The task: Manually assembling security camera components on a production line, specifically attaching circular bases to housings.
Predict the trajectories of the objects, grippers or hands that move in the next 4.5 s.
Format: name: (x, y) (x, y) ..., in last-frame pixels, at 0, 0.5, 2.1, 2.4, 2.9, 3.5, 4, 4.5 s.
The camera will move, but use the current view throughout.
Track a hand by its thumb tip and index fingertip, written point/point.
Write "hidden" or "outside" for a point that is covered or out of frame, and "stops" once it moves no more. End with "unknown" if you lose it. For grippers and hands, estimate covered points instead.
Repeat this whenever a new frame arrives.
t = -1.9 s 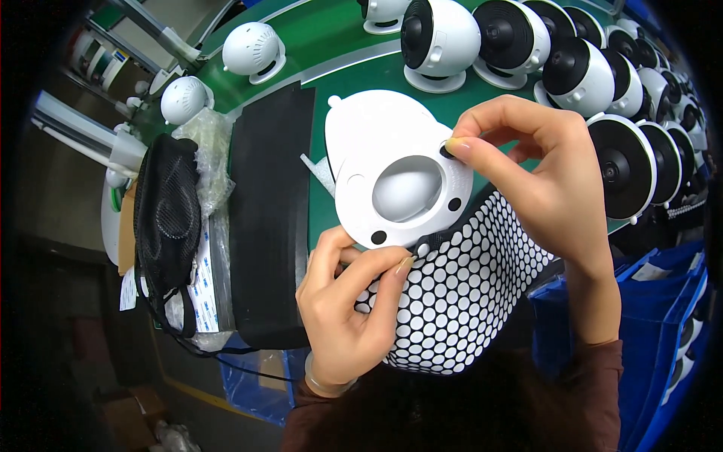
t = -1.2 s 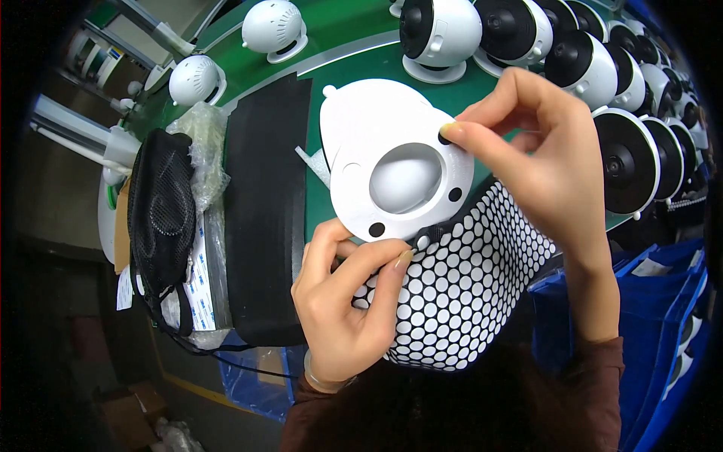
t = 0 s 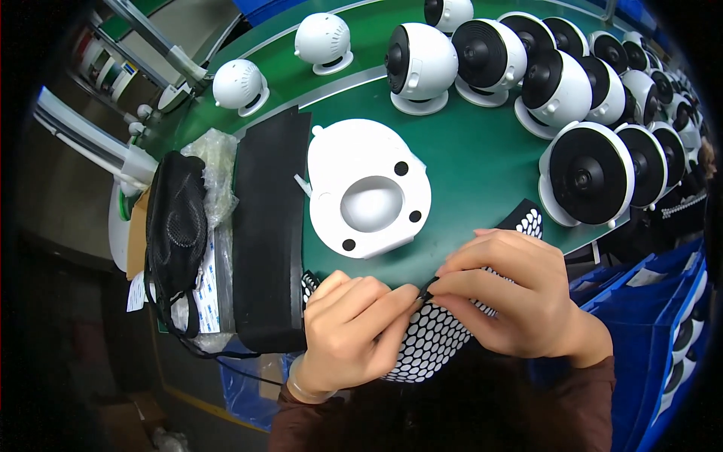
white round security camera: (367, 186) (367, 186) (322, 114) (204, 87) (270, 50) stops
white round security camera: (323, 42) (323, 42) (323, 42) (323, 42) (323, 42) outside (373, 176) (363, 185)
black and white sheet of adhesive pads: (435, 333) (415, 291) (407, 266) (411, 312) (417, 304) (429, 294) (434, 281) (425, 336)
left hand: (404, 303)/(410, 292) (359, 288)/(356, 277) (327, 302)/(321, 291) (365, 317)/(362, 306) (371, 316)/(370, 310) (365, 308)/(363, 298) (387, 288)/(387, 280) (366, 338)/(361, 321)
right hand: (447, 298)/(445, 287) (422, 228)/(420, 210) (308, 92)/(312, 86) (251, 94)/(250, 90) (296, 86)/(291, 74) (310, 18)/outside (360, 155)/(370, 123) (453, 232)/(430, 216)

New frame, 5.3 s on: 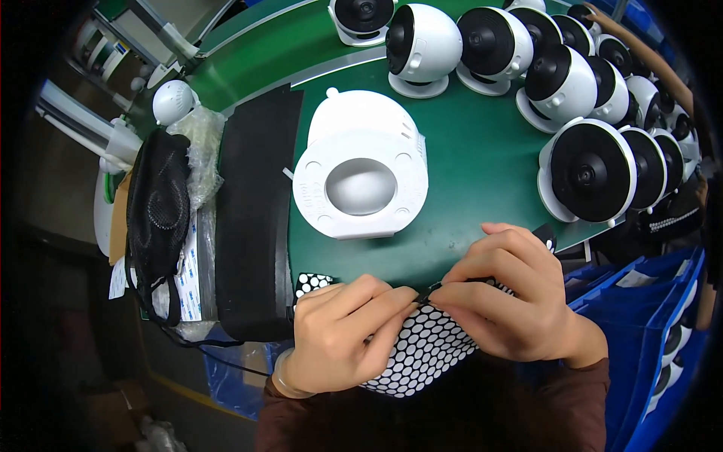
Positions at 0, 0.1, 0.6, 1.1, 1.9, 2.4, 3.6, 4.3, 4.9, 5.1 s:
white round security camera: (360, 164) (360, 164) (360, 164) (360, 164) (370, 156) (379, 151) (367, 160) (361, 165) stops
black and white sheet of adhesive pads: (429, 342) (429, 343) (417, 344) (406, 338) (388, 300) (386, 303) (381, 297) (411, 329) (422, 325) (418, 324)
small black round pad: hidden hidden hidden (404, 291) (354, 219) (351, 217) (341, 226) stops
left hand: (394, 310)/(403, 296) (394, 309)/(403, 295) (386, 299)/(393, 290) (379, 299)/(387, 291) (359, 255)/(362, 241) (365, 252)/(368, 239) (357, 265)/(358, 255) (395, 304)/(398, 283) (399, 296)/(419, 279) (396, 294)/(417, 277)
right hand: (452, 308)/(446, 292) (452, 306)/(449, 290) (433, 296)/(430, 288) (426, 293)/(420, 282) (373, 221)/(369, 211) (365, 216)/(365, 211) (384, 202)/(379, 184) (452, 288)/(449, 271) (459, 292)/(454, 280) (457, 287)/(456, 282)

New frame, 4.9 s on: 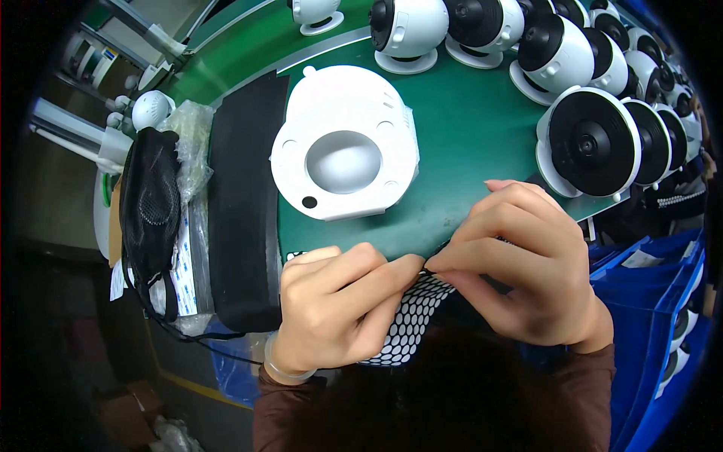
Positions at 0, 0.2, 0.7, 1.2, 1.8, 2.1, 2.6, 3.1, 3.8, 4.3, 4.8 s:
black and white sheet of adhesive pads: (415, 311) (411, 309) (400, 308) (404, 256) (389, 260) (383, 264) (394, 315) (404, 322) (403, 318) (405, 305) (400, 268)
small black round pad: hidden hidden hidden (405, 132) (397, 136) (387, 133) stops
left hand: (391, 279)/(410, 260) (387, 278)/(408, 258) (383, 276)/(396, 262) (355, 241)/(357, 227) (352, 238)/(353, 225) (336, 264)/(335, 248) (359, 299)/(374, 266) (390, 289)/(405, 267) (390, 281)/(408, 261) (393, 268)/(403, 254) (363, 251)/(358, 235)
right hand: (454, 274)/(446, 260) (451, 269)/(449, 262) (447, 267)/(438, 260) (420, 125)/(422, 122) (416, 133)/(423, 117) (448, 133)/(432, 85) (439, 288)/(428, 251) (452, 288)/(446, 260) (452, 276)/(449, 270) (456, 272)/(455, 272) (424, 190)/(427, 180)

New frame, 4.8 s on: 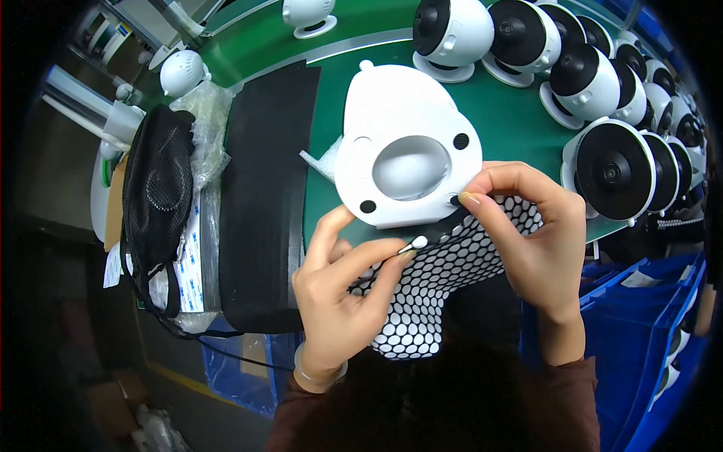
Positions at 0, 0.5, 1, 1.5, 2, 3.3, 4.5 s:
black and white sheet of adhesive pads: (435, 277) (422, 274) (425, 271) (421, 273) (426, 272) (428, 342) (438, 324)
left hand: (397, 258)/(395, 241) (400, 249)/(397, 231) (399, 249)/(396, 231) (396, 249)/(395, 229) (394, 249)/(392, 229) (421, 310)/(437, 287) (428, 290)/(438, 276)
right hand: (470, 202)/(474, 192) (466, 203)/(472, 195) (465, 204)/(473, 197) (470, 206)/(470, 197) (474, 196)/(490, 171) (478, 306)/(478, 283) (480, 297)/(481, 282)

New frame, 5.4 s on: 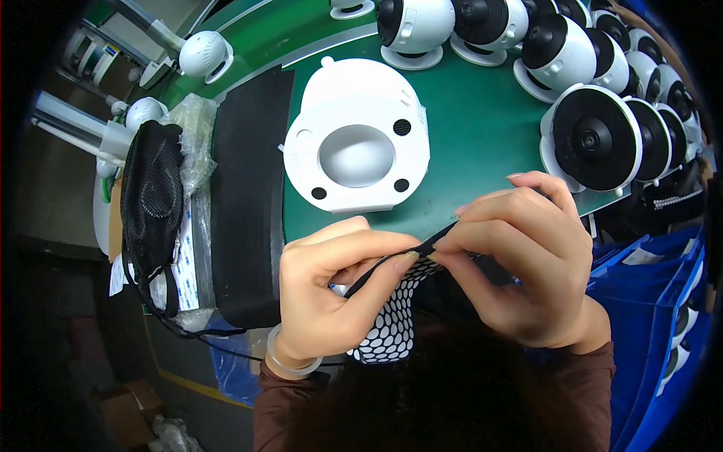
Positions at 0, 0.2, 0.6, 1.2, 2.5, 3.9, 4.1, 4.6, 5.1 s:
white round security camera: (356, 136) (356, 136) (356, 136) (356, 136) (367, 126) (296, 13) outside stops
white round security camera: (146, 114) (146, 114) (146, 114) (146, 114) (146, 114) (146, 114) (146, 114) (195, 44) (365, 143)
black and white sheet of adhesive pads: (398, 299) (399, 300) (408, 299) (400, 258) (383, 248) (386, 275) (377, 281) (387, 310) (417, 331)
left hand: (402, 260)/(409, 240) (402, 254)/(407, 235) (407, 250)/(413, 234) (353, 253)/(349, 239) (361, 219)/(354, 207) (342, 293)/(340, 281) (341, 283)/(339, 275) (316, 306)/(320, 290) (381, 298)/(386, 284)
right hand: (452, 256)/(457, 250) (452, 253)/(455, 246) (456, 248)/(458, 243) (421, 181)/(423, 170) (338, 126)/(339, 110) (287, 43)/(278, 33) (240, 62)/(229, 13) (195, 66)/(241, 28) (350, 86)/(380, 80)

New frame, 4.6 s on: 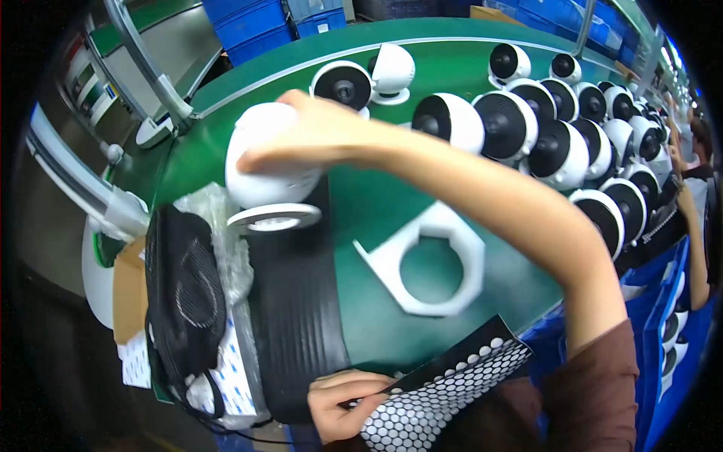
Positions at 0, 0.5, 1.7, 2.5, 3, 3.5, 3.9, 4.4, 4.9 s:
white round security camera: (273, 162) (430, 269) (427, 276) (427, 276) (427, 276) (462, 254) stops
black and white sheet of adhesive pads: (446, 393) (476, 402) (498, 405) (510, 372) (463, 362) (493, 322) stops
small black round pad: hidden hidden hidden hidden hidden (515, 272) (499, 275) stops
left hand: (383, 401)/(386, 389) (445, 386)/(449, 376) (469, 388)/(474, 377) (487, 354)/(492, 345) (438, 368)/(435, 358) (456, 327)/(457, 316) (461, 321)/(460, 306) (460, 322)/(460, 306) (456, 326)/(458, 310)
right hand: (243, 170)/(276, 122) (410, 216)/(416, 196) (504, 374)/(504, 364) (516, 345)/(522, 338) (507, 363)/(512, 359) (521, 272)/(521, 266) (506, 273)/(505, 268) (504, 273)/(505, 267) (506, 267)/(514, 242)

